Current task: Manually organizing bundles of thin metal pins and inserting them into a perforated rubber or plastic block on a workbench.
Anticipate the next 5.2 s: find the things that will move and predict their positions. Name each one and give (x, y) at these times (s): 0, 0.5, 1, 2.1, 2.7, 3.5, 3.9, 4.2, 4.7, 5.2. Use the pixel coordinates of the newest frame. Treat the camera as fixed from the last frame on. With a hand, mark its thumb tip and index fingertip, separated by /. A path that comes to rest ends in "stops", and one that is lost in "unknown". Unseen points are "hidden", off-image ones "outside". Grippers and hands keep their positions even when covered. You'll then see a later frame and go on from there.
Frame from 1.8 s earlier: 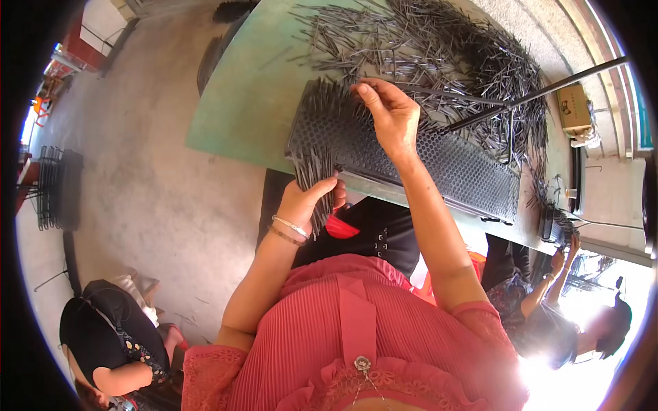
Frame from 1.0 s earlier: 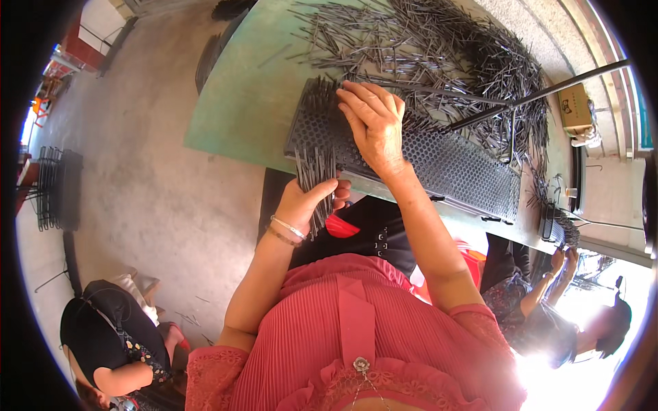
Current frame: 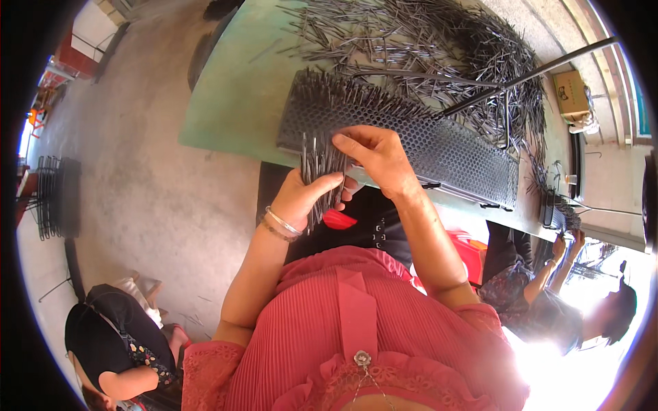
bundle of thin dark metal pins: (322, 173) (331, 173) (337, 177) (330, 190) (357, 184) (361, 181) (360, 174) (233, 105) (234, 87) (305, 164)
left hand: (338, 176)/(347, 170) (350, 175)/(355, 171) (355, 183)/(359, 178) (345, 192)/(351, 183) (374, 185)/(377, 184) (378, 176)/(381, 177) (374, 175)/(379, 177) (279, 97)/(290, 99) (252, 86)/(251, 85) (322, 171)/(326, 170)
right hand: (339, 141)/(335, 137) (379, 127)/(368, 131) (394, 131)/(381, 135) (355, 91)/(355, 82) (377, 159)/(370, 164) (382, 89)/(390, 69) (374, 94)/(380, 78) (371, 104)/(373, 92) (371, 98)/(375, 90) (372, 90)/(377, 87)

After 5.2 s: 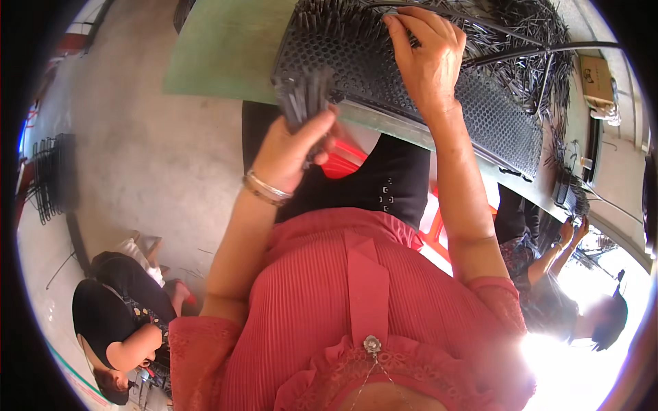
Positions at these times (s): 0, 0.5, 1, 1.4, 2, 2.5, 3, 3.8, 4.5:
bundle of thin dark metal pins: (305, 105) (344, 108) (346, 104) (344, 104) (356, 112) (353, 110) (355, 107) (331, 106) (323, 109)
left hand: (326, 113)/(332, 112) (366, 109)/(373, 109) (368, 117)/(375, 112) (372, 111)/(375, 109) (376, 120)/(381, 118) (372, 115)/(376, 115) (374, 116)/(380, 113) (354, 110)/(360, 106) (344, 115)/(352, 111)
right hand: (393, 22)/(400, 19) (396, 30)/(396, 17) (376, 81)/(375, 78) (429, 55)/(423, 45) (418, 28)/(420, 17) (413, 34)/(417, 19) (407, 40)/(407, 26) (390, 63)/(384, 58) (378, 17)/(380, 7)

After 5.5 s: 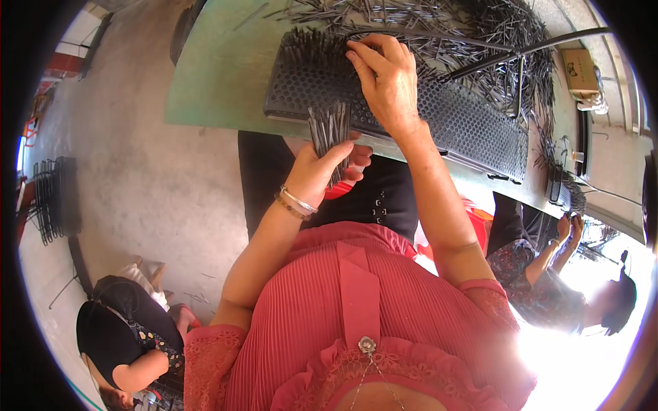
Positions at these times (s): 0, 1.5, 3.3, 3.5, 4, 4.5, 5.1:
bundle of thin dark metal pins: (331, 137) (351, 141) hidden (356, 143) (358, 144) (355, 141) (355, 138)
left hand: (348, 141)/(356, 137) (369, 144)/(375, 144) unknown
right hand: (354, 57)/(354, 45) (411, 60)/(412, 50) (401, 73)/(402, 59) (398, 74)/(399, 59) (398, 68)/(401, 54) (398, 62)/(401, 54) (374, 114)/(372, 113)

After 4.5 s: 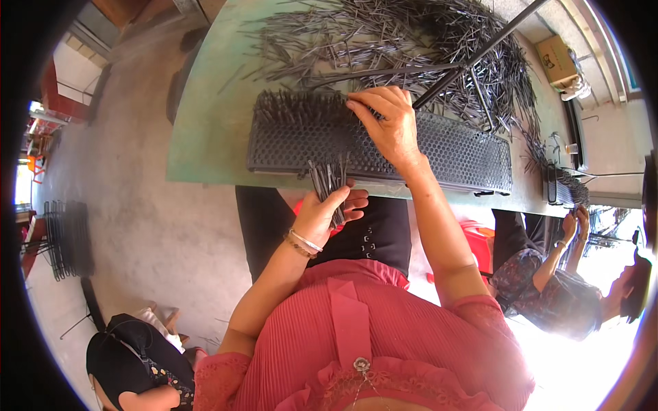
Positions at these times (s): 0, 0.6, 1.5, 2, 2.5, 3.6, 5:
bundle of thin dark metal pins: (330, 185) (326, 183) (321, 187) (320, 191) (317, 189) (295, 187) (269, 189)
left hand: (345, 188)/(352, 184) (342, 184)/(351, 179) (333, 185)/(341, 183) (332, 187)/(341, 183) (327, 185)/(335, 184) (304, 184)/(317, 180) (278, 190)/(292, 183)
right hand: (353, 106)/(355, 98) (339, 159)/(340, 157) (332, 105)/(335, 95) (333, 109)/(331, 97) (328, 112)/(326, 99) (304, 160)/(308, 159) (260, 116)/(256, 107)

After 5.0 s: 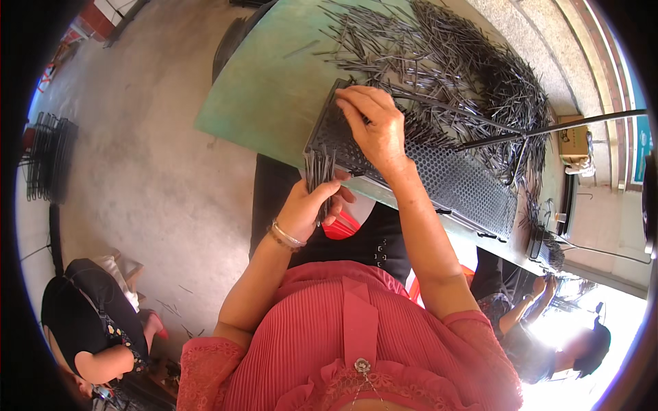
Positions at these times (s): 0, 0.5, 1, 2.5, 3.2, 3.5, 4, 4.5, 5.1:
left hand: (333, 181)/(345, 178) (340, 173)/(351, 173) (337, 177)/(344, 178) (337, 181)/(347, 181) (344, 177)/(356, 177) (347, 177)/(358, 177) (341, 172)/(349, 174) stops
right hand: (345, 103)/(346, 93) (354, 137)/(346, 135) (380, 96)/(381, 89) (353, 115)/(350, 99) (360, 106)/(360, 93) (358, 108)/(355, 95) (357, 107)/(358, 101) (361, 109)/(364, 105) (370, 103)/(374, 93)

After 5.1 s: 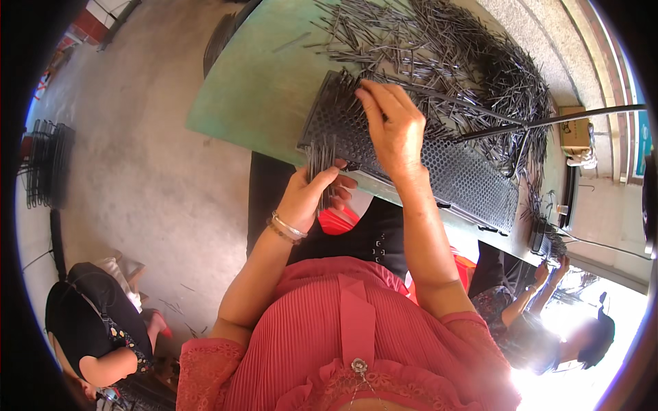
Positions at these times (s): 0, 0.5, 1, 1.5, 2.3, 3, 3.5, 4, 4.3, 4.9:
bundle of thin dark metal pins: (323, 166) (320, 168) (329, 170) (332, 174) (331, 174) (337, 169) (341, 174) stops
left hand: (333, 168)/(342, 167) (331, 169)/(342, 167) (342, 171)/(352, 169) (345, 174)/(353, 173) (343, 178)/(352, 178) (353, 175)/(361, 172) (357, 175)/(364, 175) (350, 179)/(357, 177) (347, 181)/(353, 177) (346, 182)/(349, 180)
right hand: (363, 95)/(366, 85) (364, 92)/(365, 82) (346, 145)/(352, 140) (384, 95)/(388, 92) (357, 105)/(359, 95) (357, 141)/(357, 138) (400, 101)/(400, 97) (396, 101)/(401, 95) (381, 112)/(387, 100) (374, 119)/(379, 109)

